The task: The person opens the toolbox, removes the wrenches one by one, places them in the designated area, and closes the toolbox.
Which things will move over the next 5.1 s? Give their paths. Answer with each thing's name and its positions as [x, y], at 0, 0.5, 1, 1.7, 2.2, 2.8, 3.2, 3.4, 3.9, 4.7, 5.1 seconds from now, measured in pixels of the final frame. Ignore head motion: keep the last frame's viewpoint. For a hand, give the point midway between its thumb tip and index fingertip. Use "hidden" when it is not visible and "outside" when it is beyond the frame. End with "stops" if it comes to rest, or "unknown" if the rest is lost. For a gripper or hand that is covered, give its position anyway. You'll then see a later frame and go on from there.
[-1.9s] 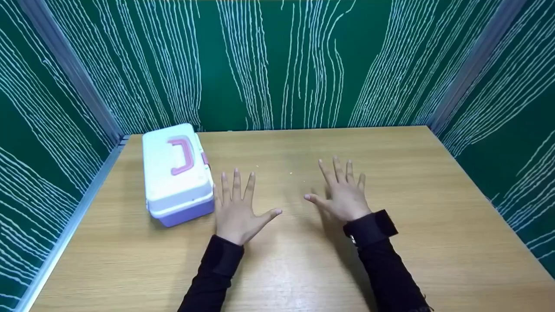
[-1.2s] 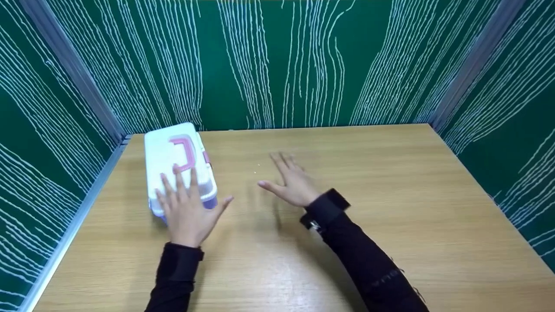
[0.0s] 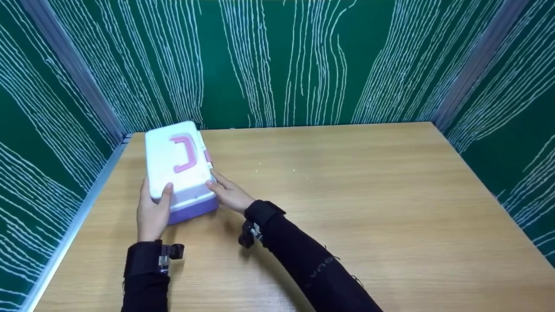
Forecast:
white and purple toolbox: [180, 172] [183, 172] [197, 172] [222, 174] [244, 176] [273, 180] [286, 185] [293, 188] [297, 191] stops
left hand: [168, 176] [172, 178] [187, 180] [214, 184] [234, 187] [262, 191] [274, 196] [280, 200] [285, 203] [321, 202] [333, 205]
right hand: [221, 173] [225, 174] [240, 175] [265, 179] [286, 182] [314, 193] [328, 201] [335, 207] [341, 210] [344, 175] [341, 173]

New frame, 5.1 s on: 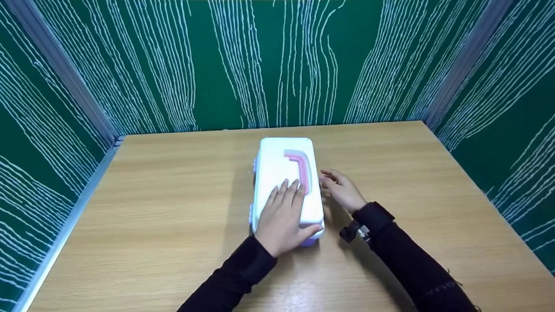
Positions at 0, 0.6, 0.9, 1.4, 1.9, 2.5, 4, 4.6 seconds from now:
right hand: [332, 173] [325, 182] [327, 181] [328, 180] [333, 177] [337, 172] [329, 191] [330, 180]

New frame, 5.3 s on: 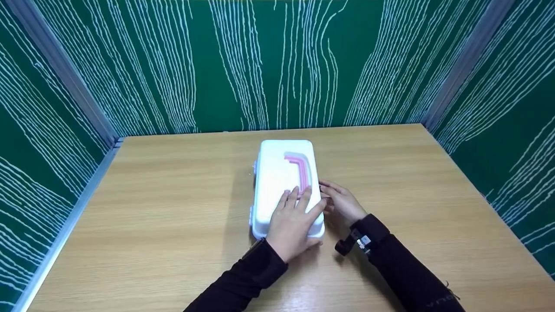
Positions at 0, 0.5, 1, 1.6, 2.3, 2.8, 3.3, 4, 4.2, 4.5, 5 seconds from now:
white and purple toolbox: [287, 194] [287, 192] [283, 191] [279, 191] [268, 190] [259, 192] [255, 194] stops
left hand: [334, 220] [331, 211] [317, 197] [280, 185] [222, 184] [196, 195] [197, 208] [201, 224] [201, 221] [186, 192] [206, 160]
right hand: [330, 183] [328, 183] [328, 186] [326, 187] [327, 187] [325, 188] stops

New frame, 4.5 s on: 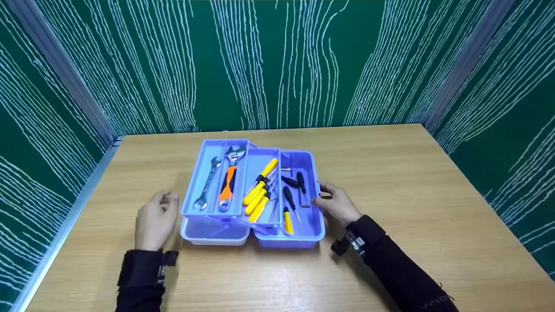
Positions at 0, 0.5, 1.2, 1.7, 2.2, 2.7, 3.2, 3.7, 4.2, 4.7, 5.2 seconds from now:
silver open-ended wrench: [209, 183] [209, 183] [209, 184] [210, 185] [208, 182] [204, 181] [200, 173] [232, 162] [288, 184] [297, 187] [313, 185]
left hand: [187, 191] [207, 158] [225, 172] [247, 172] [228, 176] [222, 174] [218, 163] [247, 158] [298, 183] [308, 189] [293, 186]
right hand: [324, 190] [324, 190] [324, 191] [324, 190] [324, 190] [324, 190] [325, 188] [327, 177] [304, 188] [305, 192] [322, 182]

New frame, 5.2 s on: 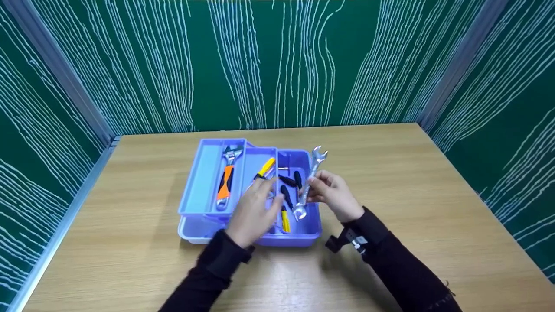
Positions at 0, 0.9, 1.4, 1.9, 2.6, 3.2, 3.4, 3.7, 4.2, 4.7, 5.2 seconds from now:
silver open-ended wrench: [310, 183] [360, 167] [357, 183] [353, 190] [347, 194] stops
left hand: [290, 184] [202, 179] [201, 183] [201, 184] [202, 186] [201, 185] [202, 186] [202, 185] [202, 186] [201, 184] [213, 164]
right hand: [319, 180] [368, 164] [363, 180] [361, 187] [360, 196] [361, 201] [361, 198] [349, 178] [325, 180] [321, 186] [321, 187]

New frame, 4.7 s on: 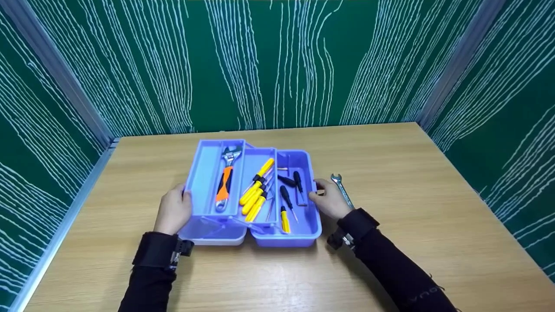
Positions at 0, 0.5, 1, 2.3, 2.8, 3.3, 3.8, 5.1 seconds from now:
orange-handled adjustable wrench: [226, 178] [226, 178] [226, 178] [223, 174] [220, 171] [219, 170] [230, 161] [295, 183]
left hand: [200, 186] [212, 165] [245, 165] [242, 179] [240, 169] [237, 168] [244, 155] [301, 190]
right hand: [321, 187] [321, 188] [321, 187] [321, 187] [321, 188] [321, 187] [325, 172] [304, 182]

